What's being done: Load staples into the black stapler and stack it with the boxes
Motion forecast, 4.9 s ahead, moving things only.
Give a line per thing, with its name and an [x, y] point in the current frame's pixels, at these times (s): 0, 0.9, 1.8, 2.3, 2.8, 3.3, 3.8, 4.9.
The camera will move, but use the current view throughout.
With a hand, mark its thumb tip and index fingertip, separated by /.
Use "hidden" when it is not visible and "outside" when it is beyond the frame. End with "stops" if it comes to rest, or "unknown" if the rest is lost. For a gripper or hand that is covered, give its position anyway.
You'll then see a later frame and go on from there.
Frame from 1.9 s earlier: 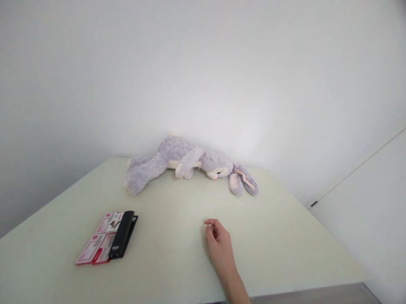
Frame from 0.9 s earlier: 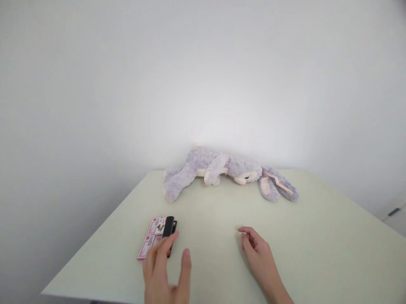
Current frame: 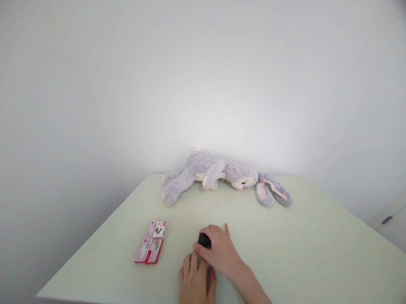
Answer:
black stapler: [204, 243] [222, 236] [222, 236] [222, 236] [222, 236] [232, 247] [233, 248] [235, 249]
red and white staple box: [154, 251] [161, 253] [220, 267] [229, 264] [231, 266] [225, 274] stops
silver strip of staples: hidden hidden hidden [220, 264] [220, 258] [220, 252] [218, 252] [218, 256]
left hand: [207, 271]/[209, 256] [159, 263]/[159, 249] [211, 277]/[214, 252] [211, 278]/[214, 252] [212, 259]/[214, 255] [213, 260]/[213, 250] [215, 265]/[216, 252] [215, 258]/[218, 260]
right hand: [199, 244]/[199, 236] [260, 256]/[255, 252] [231, 262]/[228, 266] [237, 259]/[233, 259] [239, 281]/[233, 266] [219, 258]/[216, 259] [220, 255]/[216, 251] [223, 249]/[227, 264]

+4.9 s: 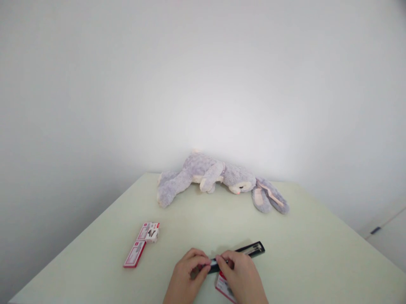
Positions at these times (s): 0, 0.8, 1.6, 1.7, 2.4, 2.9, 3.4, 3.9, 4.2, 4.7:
black stapler: [231, 257] [233, 257] [234, 255] [235, 254] [232, 256] [231, 257] [235, 259] [218, 258] [229, 247] [222, 258]
red and white staple box: [224, 288] [224, 288] [224, 288] [224, 288] [224, 288] [224, 288] [224, 288] [224, 288] [226, 284] [214, 264]
left hand: [210, 265]/[213, 267] [207, 263]/[209, 264] [209, 265]/[212, 265] [209, 265]/[211, 265] [211, 268]/[211, 265] [204, 277]/[206, 263] [207, 273]/[209, 263] [204, 273]/[207, 264] [213, 294]/[230, 285] [209, 284]/[215, 257]
right hand: [219, 256]/[221, 272] [214, 252]/[218, 271] [208, 257]/[210, 267] [209, 257]/[210, 267] [215, 268]/[209, 265] [224, 260]/[221, 267] [253, 258]/[249, 254] [225, 265]/[222, 262] [230, 246]/[230, 244] [221, 254]/[219, 246]

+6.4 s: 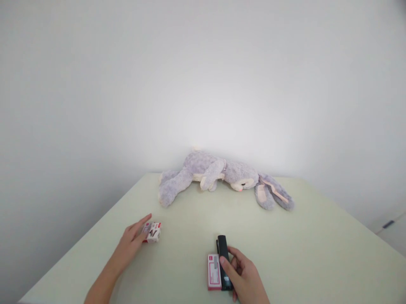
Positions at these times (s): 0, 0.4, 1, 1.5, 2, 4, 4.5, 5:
black stapler: [224, 262] [223, 262] [224, 263] [224, 263] [226, 261] [290, 235] stops
red and white staple box: hidden [161, 272] [214, 269] [214, 269] [216, 267] [282, 239] stops
small white printed box: [154, 231] [154, 231] [154, 231] [202, 237] [215, 241] [272, 221] stops
right hand: [223, 257]/[222, 250] [222, 257]/[221, 250] [230, 266]/[233, 248] [219, 288]/[224, 249] [227, 287]/[225, 252] unknown

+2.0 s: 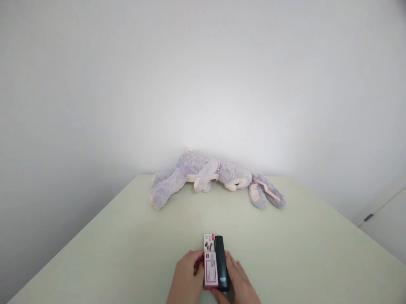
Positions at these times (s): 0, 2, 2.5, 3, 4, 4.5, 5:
black stapler: [221, 263] [282, 233] stops
red and white staple box: [211, 269] [275, 237] stops
small white printed box: [209, 243] [265, 220] stops
left hand: [205, 264]/[212, 252] [201, 263]/[200, 241] stops

